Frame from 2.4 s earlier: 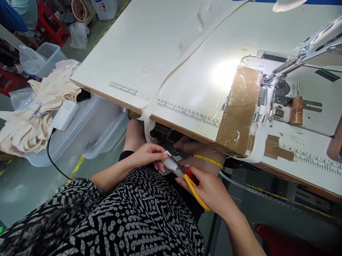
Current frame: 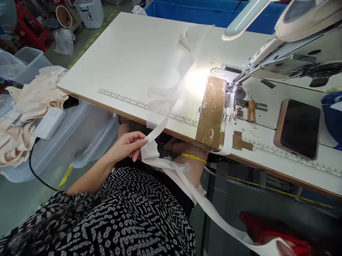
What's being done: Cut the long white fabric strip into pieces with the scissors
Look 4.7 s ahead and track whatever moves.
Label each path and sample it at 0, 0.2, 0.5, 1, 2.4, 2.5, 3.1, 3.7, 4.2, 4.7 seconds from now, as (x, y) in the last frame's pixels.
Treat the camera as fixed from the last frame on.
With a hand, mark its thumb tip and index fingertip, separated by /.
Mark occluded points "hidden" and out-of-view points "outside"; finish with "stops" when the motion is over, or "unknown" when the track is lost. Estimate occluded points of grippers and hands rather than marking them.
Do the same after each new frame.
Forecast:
scissors with yellow and red handles: hidden (244, 235) (193, 194) (173, 174) (179, 178) (190, 182) (194, 183) (178, 174) stops
long white fabric strip: (163, 122) (152, 125) (163, 115) (160, 114) (162, 105) (162, 103) (138, 100) (137, 102) stops
left hand: (147, 141)/(145, 145) (145, 147)/(142, 149) (155, 158)/(151, 161) (152, 157)/(149, 162) (153, 139)/(153, 139) (142, 134)/(142, 137) (165, 160)/(161, 162) (160, 153)/(157, 160) stops

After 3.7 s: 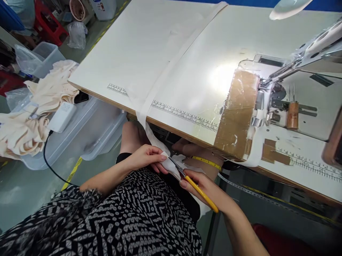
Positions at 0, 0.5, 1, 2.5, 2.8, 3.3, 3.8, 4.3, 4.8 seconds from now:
scissors with yellow and red handles: (189, 180) (186, 179) (186, 179) (232, 121) (232, 121) (232, 121) (232, 121) (227, 117) (252, 192)
long white fabric strip: (148, 100) (147, 100) (147, 99) (149, 102) (149, 103) (150, 102) (153, 102) (157, 105) (154, 110)
black smartphone in brown case: (335, 142) (335, 142) (335, 142) outside outside (341, 147) (332, 152) stops
left hand: (170, 157)/(166, 163) (170, 157)/(166, 164) (171, 159)/(167, 166) (185, 150)/(180, 155) (180, 150)/(175, 156) (189, 162)/(185, 167) (198, 171)/(190, 177) (212, 172)/(200, 173) (203, 165)/(195, 159)
right hand: (177, 179)/(188, 186) (176, 179)/(192, 186) (174, 177)/(191, 185) outside outside outside (324, 149)/(323, 139) (243, 131)/(242, 126) (233, 185)/(227, 178)

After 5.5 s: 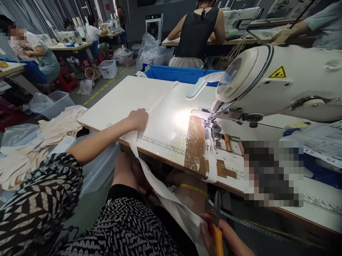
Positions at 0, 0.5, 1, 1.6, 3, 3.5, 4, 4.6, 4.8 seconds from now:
scissors with yellow and red handles: hidden hidden hidden (164, 209) (155, 198) (164, 200) (174, 208) (181, 210) (173, 207)
long white fabric strip: (134, 139) (150, 138) (147, 136) (150, 135) (148, 134) (152, 132) (131, 123) (128, 132) (128, 130)
left hand: (144, 125)/(145, 120) (148, 107)/(149, 111) (144, 175)/(143, 177) (140, 182)/(139, 187) (136, 185)/(136, 191) (134, 169)/(135, 161) (123, 168)/(122, 168) (155, 184)/(152, 189) (154, 181)/(153, 187)

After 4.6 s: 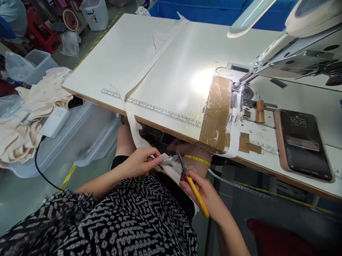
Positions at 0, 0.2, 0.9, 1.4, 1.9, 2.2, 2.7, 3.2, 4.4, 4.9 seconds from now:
scissors with yellow and red handles: (190, 182) (182, 178) (176, 174) (174, 173) (176, 169) (187, 180) (274, 237) (232, 219) (165, 171) (162, 170)
long white fabric strip: (130, 100) (130, 98) (129, 96) (129, 95) (133, 98) (140, 111) (138, 105) (155, 102) (154, 106) (154, 107)
left hand: (164, 159)/(160, 163) (163, 157)/(161, 161) (157, 152)/(153, 158) (159, 155)/(153, 161) (167, 158)/(165, 160) (151, 89)/(153, 79) (155, 69)/(154, 78) (151, 155)/(151, 158) (144, 158)/(143, 164) (146, 158)/(144, 165)
right hand: (179, 179)/(186, 186) (173, 177)/(181, 184) (167, 176)/(181, 180) (165, 175)/(178, 178) (166, 166)/(170, 169) (176, 173)/(179, 179) (242, 220)/(242, 214) (226, 222)/(228, 219) (158, 172)/(173, 174) (156, 170)/(169, 172)

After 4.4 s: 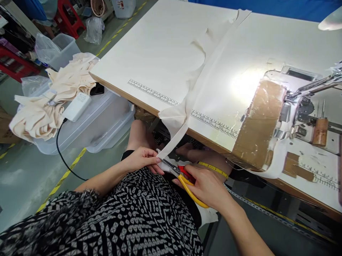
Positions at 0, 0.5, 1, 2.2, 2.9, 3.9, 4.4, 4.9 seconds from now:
scissors with yellow and red handles: (183, 176) (179, 174) (191, 183) (193, 183) (187, 180) (218, 196) (226, 215) (232, 233)
long white fabric strip: (184, 105) (184, 106) (189, 103) (171, 99) (170, 100) (163, 116) (180, 112) (183, 106)
left hand: (164, 159)/(161, 164) (166, 160)/(161, 165) (166, 138)/(166, 134) (175, 160)/(169, 166) (171, 159)/(168, 164) (181, 101)/(183, 90) (192, 76)/(191, 81) (170, 159)/(165, 161)
right hand: (175, 176)/(192, 182) (173, 173)/(187, 178) (180, 181)/(195, 188) (182, 184)/(192, 189) (179, 179)/(194, 186) (202, 187)/(204, 188) unknown

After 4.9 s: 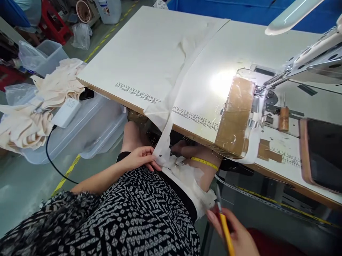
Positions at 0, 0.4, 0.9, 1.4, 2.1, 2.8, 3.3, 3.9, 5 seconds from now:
scissors with yellow and red handles: (223, 219) (180, 177) (173, 172) (171, 170) (185, 182) (193, 188) (186, 182) (182, 179) (202, 187)
long white fabric strip: (168, 105) (168, 106) (167, 105) (166, 105) (171, 103) (184, 110) (183, 110) (182, 110) (193, 99)
left hand: (160, 155)/(156, 158) (154, 158)/(152, 162) (153, 156)/(152, 161) (154, 156)/(152, 162) (151, 134)/(151, 137) (169, 164)/(165, 165) (169, 159)/(165, 165) (168, 158)/(163, 164) (193, 126)/(194, 118)
right hand: (208, 215)/(214, 216) (170, 182)/(182, 184) (165, 174)/(179, 176) (163, 171)/(177, 174) (176, 181)/(187, 187) (181, 187)/(189, 193) (175, 183)/(186, 189) (172, 180)/(188, 187) (189, 179)/(190, 179)

